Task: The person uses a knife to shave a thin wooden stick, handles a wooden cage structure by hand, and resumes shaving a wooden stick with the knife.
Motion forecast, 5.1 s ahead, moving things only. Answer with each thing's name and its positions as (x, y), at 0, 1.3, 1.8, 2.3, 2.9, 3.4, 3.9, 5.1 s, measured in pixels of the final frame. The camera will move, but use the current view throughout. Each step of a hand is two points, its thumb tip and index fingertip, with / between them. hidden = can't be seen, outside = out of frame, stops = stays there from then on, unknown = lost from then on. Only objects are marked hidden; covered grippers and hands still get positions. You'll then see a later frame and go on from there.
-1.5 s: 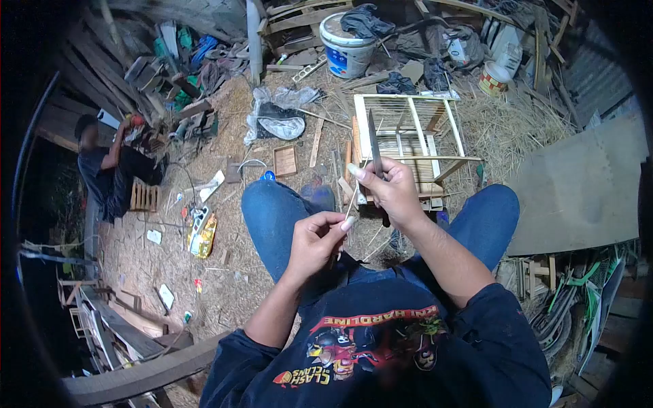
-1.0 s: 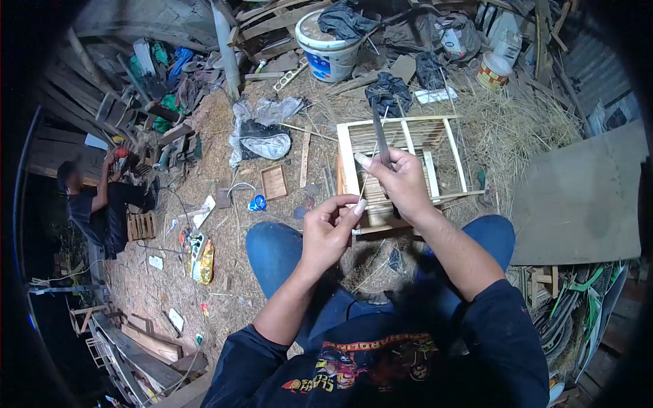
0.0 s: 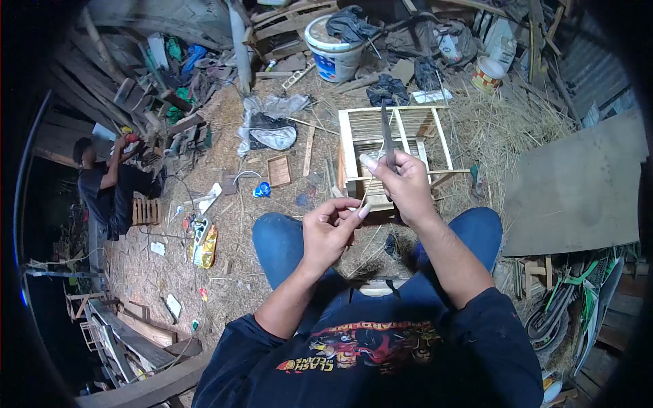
steel knife with black handle: (390, 158) (360, 255) (356, 283) (342, 316) (347, 317) (358, 303) (356, 297) (327, 275)
thin wooden stick: (366, 191) (338, 277) (326, 282) (338, 286) (351, 283) (351, 285) (353, 283) (304, 286)
left hand: (363, 210)/(359, 203) (337, 291)/(342, 280) (319, 305)/(325, 293) (329, 317)/(335, 306) (341, 318)/(345, 302) (340, 313)/(346, 302) (340, 315)/(347, 302) (298, 312)/(304, 296)
right hand: (369, 162)/(375, 172) (334, 258)/(343, 259) (354, 298)/(350, 268) (355, 323)/(349, 316) (367, 323)/(356, 318) (371, 315)/(360, 311) (376, 303)/(364, 300) (312, 280)/(301, 267)

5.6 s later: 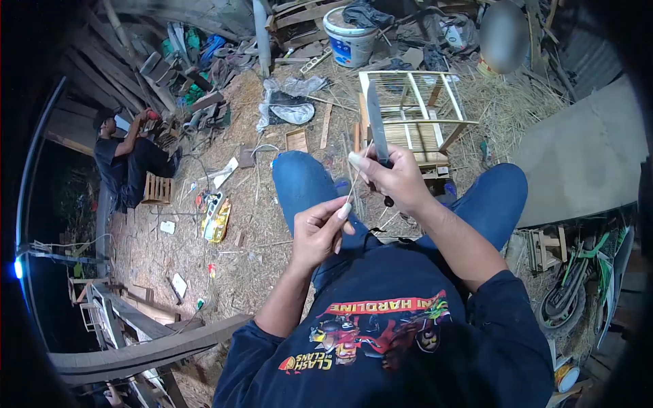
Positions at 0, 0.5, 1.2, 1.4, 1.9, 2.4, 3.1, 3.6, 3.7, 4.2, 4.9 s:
steel knife with black handle: (382, 150) (399, 149) (381, 189) (384, 189) (391, 192) (394, 174) (397, 173) (387, 188) (394, 173) (385, 185) (376, 155)
thin wooden stick: (353, 186) (373, 179) (353, 219) (357, 215) (360, 218) (359, 211) (366, 212) (360, 215) (360, 213) (359, 208) (336, 208)
left hand: (344, 207)/(351, 198) (367, 201)/(366, 181) (363, 193)/(371, 180) (363, 190)/(376, 177) (366, 194)/(377, 177) (362, 194)/(376, 175) (371, 196)/(384, 177) (365, 197)/(380, 178) (365, 196)/(380, 177) (363, 189)/(378, 170) (338, 190)/(353, 175)
right hand: (356, 160)/(358, 162) (379, 153)/(376, 168) (403, 198)/(386, 179) (398, 196)/(388, 178) (399, 199)/(407, 194) (403, 181)/(414, 182) (403, 182)/(414, 181) (395, 192)/(406, 191) (400, 181)/(411, 184) (393, 189)/(405, 189) (369, 160)/(374, 157)

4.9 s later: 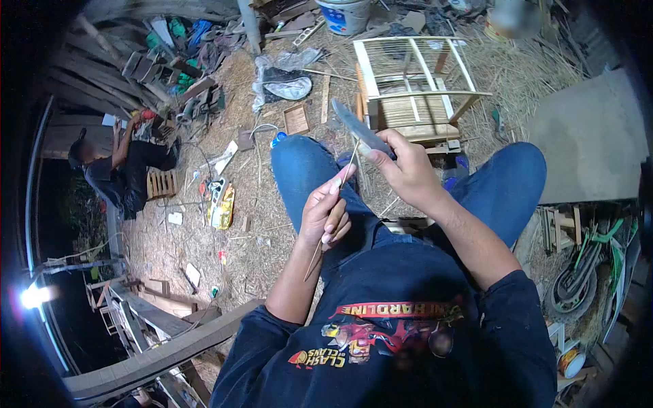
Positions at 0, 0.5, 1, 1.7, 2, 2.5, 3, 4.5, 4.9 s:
steel knife with black handle: (375, 143) (305, 129) (319, 130) (317, 130) (312, 129) (314, 132) stops
thin wooden stick: (333, 207) (298, 174) (296, 168) (298, 176) (295, 174) (294, 177) stops
left hand: (334, 186)/(350, 166) (298, 174)/(297, 165) (296, 167)/(297, 159) (303, 164)/(304, 164) (299, 156)/(304, 168) stops
right hand: (367, 150)/(373, 145) (293, 137)/(305, 144) (329, 130)/(332, 131) (320, 129)/(328, 132) (316, 129)/(325, 133) (316, 133)/(325, 136) stops

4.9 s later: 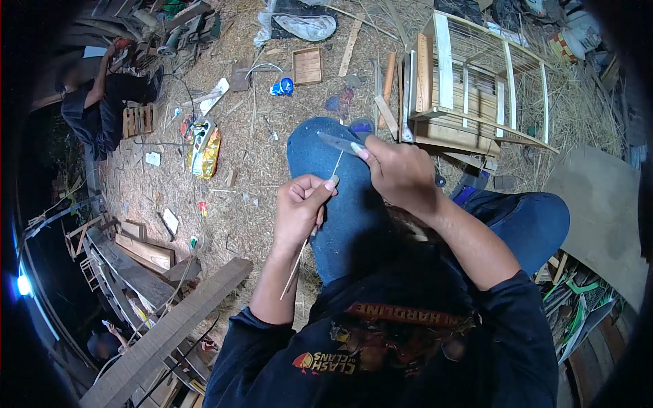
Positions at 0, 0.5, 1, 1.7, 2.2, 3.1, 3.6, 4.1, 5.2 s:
steel knife with black handle: (355, 149) (358, 153) (358, 159) (358, 150) (360, 154) (348, 175) (340, 156) (338, 173) (338, 177)
left hand: (333, 179)/(332, 195) (334, 179)/(333, 196) (335, 181)/(334, 197) (336, 187)/(337, 192) (334, 185)/(339, 192) (334, 185)/(339, 192) (327, 191)/(333, 201) (328, 187)/(333, 199) (328, 196)/(330, 206)
right hand: (366, 150)/(374, 158) (368, 154)/(376, 161) (357, 169)/(370, 174) (366, 153)/(376, 159) (368, 158)/(376, 163) (358, 178)/(366, 183) (347, 164)/(357, 166) (345, 172)/(358, 178) (349, 172)/(362, 180)

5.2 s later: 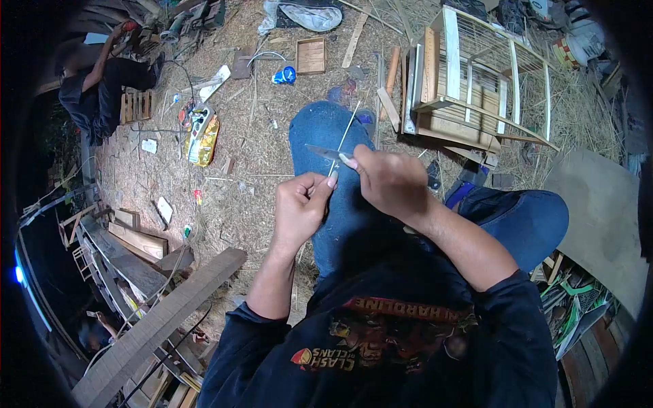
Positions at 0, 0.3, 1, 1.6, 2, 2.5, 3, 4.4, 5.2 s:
steel knife with black handle: (345, 158) (348, 154) (343, 165) (358, 143) (364, 136) (362, 136) (359, 141) (351, 130) (343, 145)
thin wooden stick: (328, 184) (328, 184) (328, 184) (325, 184) (325, 185) (325, 184) (325, 181) (326, 165) (327, 163)
right hand: (356, 153)/(369, 163) (361, 155)/(370, 162) (353, 164)/(366, 172) (368, 146)/(373, 148) (370, 139)/(378, 145) (367, 143)/(377, 148) (365, 149)/(374, 155) (362, 136)/(368, 139) (357, 146)/(367, 153)

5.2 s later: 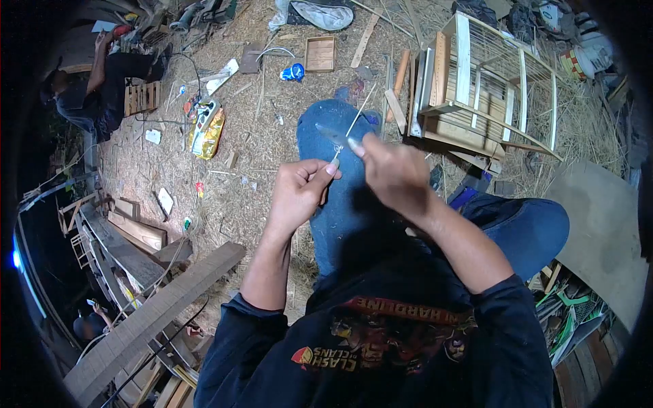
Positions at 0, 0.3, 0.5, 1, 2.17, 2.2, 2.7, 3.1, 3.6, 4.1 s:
steel knife with black handle: (352, 144) (344, 156) (346, 154) (363, 134) (356, 142) (356, 142) (347, 156) (348, 151) (347, 157) (342, 165)
left hand: (334, 165)/(337, 178) (333, 167)/(337, 179) (333, 167)/(337, 179) (332, 168)/(338, 177) (330, 165)/(338, 179) (330, 165)/(337, 178) (329, 166)/(338, 179) (329, 171)/(338, 183) (331, 180)/(336, 188) (332, 179)/(337, 187)
right hand: (366, 145)/(375, 153) (355, 154)/(367, 164) (359, 151)/(369, 161) (370, 138)/(379, 143) (370, 145)/(375, 150) (369, 146)/(374, 150) (360, 158)/(367, 166) (359, 155)/(368, 160) (357, 159)/(368, 165) (356, 164)/(364, 172)

